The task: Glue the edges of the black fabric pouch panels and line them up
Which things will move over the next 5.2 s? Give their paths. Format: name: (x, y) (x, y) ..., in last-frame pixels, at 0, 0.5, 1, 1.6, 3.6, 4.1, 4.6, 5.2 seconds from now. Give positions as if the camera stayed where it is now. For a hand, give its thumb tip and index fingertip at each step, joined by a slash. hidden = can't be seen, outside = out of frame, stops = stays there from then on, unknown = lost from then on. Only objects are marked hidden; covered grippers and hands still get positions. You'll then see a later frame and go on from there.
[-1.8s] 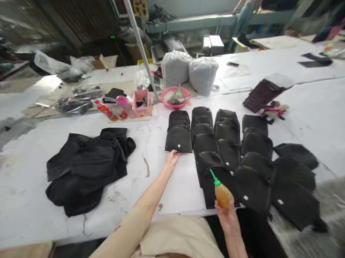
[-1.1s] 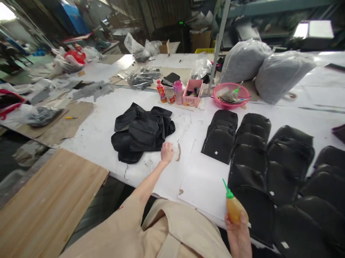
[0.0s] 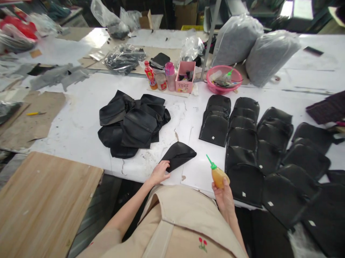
glue bottle with green nozzle: (219, 177) (221, 179) (219, 180) (211, 170) (218, 166) (221, 173) (217, 168) (213, 160)
black pouch panel with white sticker: (178, 155) (182, 154) (184, 159) (187, 161) hidden (186, 163) (186, 159) (185, 160)
left hand: (169, 171)/(170, 168) (176, 165)/(179, 167) (180, 174)/(183, 161) (172, 161)/(174, 166) unknown
right hand: (223, 177)/(222, 175) (226, 180)/(224, 178) (223, 180)/(221, 178) (215, 170)/(211, 167) (226, 174)/(216, 160) (227, 176)/(220, 171) (216, 169)/(215, 166) (210, 159)/(216, 159)

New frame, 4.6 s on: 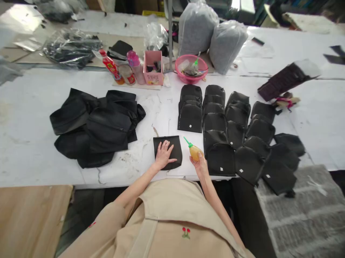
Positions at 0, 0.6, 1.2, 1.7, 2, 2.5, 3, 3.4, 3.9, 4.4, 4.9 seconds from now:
glue bottle with green nozzle: (196, 153) (192, 146) (189, 143) (188, 143) (188, 144) (188, 143) (188, 144) (190, 150) (192, 156) (193, 163) (194, 169)
right hand: (195, 153)/(194, 151) (189, 147)/(195, 145) (186, 143)/(191, 139) (185, 143)/(190, 139) (185, 143)/(190, 140) (185, 143)/(189, 139) (185, 144)/(190, 140) (186, 150)/(192, 146) (188, 157)/(194, 152) (189, 163)/(195, 159) (190, 169)/(196, 164)

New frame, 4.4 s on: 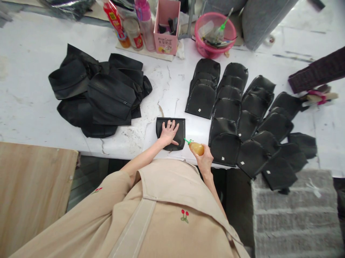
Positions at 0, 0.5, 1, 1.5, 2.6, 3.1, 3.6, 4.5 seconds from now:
glue bottle with green nozzle: (197, 148) (197, 154) (196, 158) (197, 157) (203, 157) (199, 156) stops
right hand: (193, 148)/(200, 145) (193, 154)/(199, 150) (192, 159)/(198, 154) (194, 158)/(200, 152) (200, 159)/(206, 154) (196, 157)/(203, 153) (197, 156)/(204, 153) (194, 157)/(201, 153)

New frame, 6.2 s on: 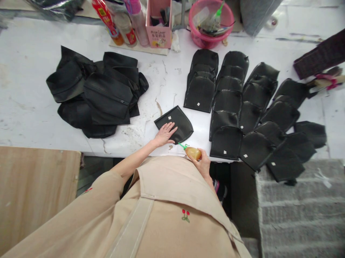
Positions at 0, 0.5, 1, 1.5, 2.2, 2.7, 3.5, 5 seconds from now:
glue bottle with green nozzle: (194, 153) (193, 152) (203, 152) (204, 154) (203, 154) (201, 151) (202, 152) (193, 151)
right hand: (189, 155)/(196, 149) (189, 154)/(195, 148) (203, 152)/(206, 152) (203, 155)/(209, 153) (201, 154)/(207, 153) (198, 153)/(206, 150) (198, 153)/(206, 150) (190, 152)/(197, 148)

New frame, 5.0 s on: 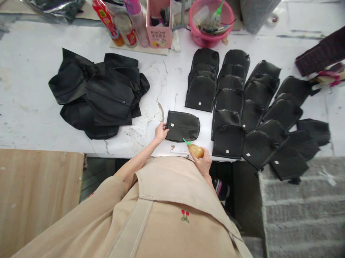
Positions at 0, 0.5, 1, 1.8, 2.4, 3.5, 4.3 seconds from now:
glue bottle with green nozzle: (196, 150) (193, 150) (189, 151) (183, 148) (186, 149) (212, 147) (248, 149)
left hand: (168, 130)/(167, 126) (169, 130)/(168, 131) (169, 131)/(167, 134) (170, 131)/(167, 135) (170, 132)/(167, 134) (169, 127)/(167, 129) (174, 132)/(172, 127)
right hand: (192, 152)/(199, 147) (189, 153)/(197, 147) (185, 153)/(192, 147) (180, 151)/(186, 144) (183, 152)/(189, 145) (217, 148)/(213, 146) (257, 152)/(243, 144)

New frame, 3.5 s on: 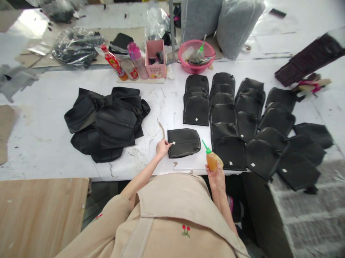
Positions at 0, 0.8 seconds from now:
glue bottle with green nozzle: (213, 161) (248, 159)
right hand: (218, 161)/(214, 159) (257, 162)/(243, 155)

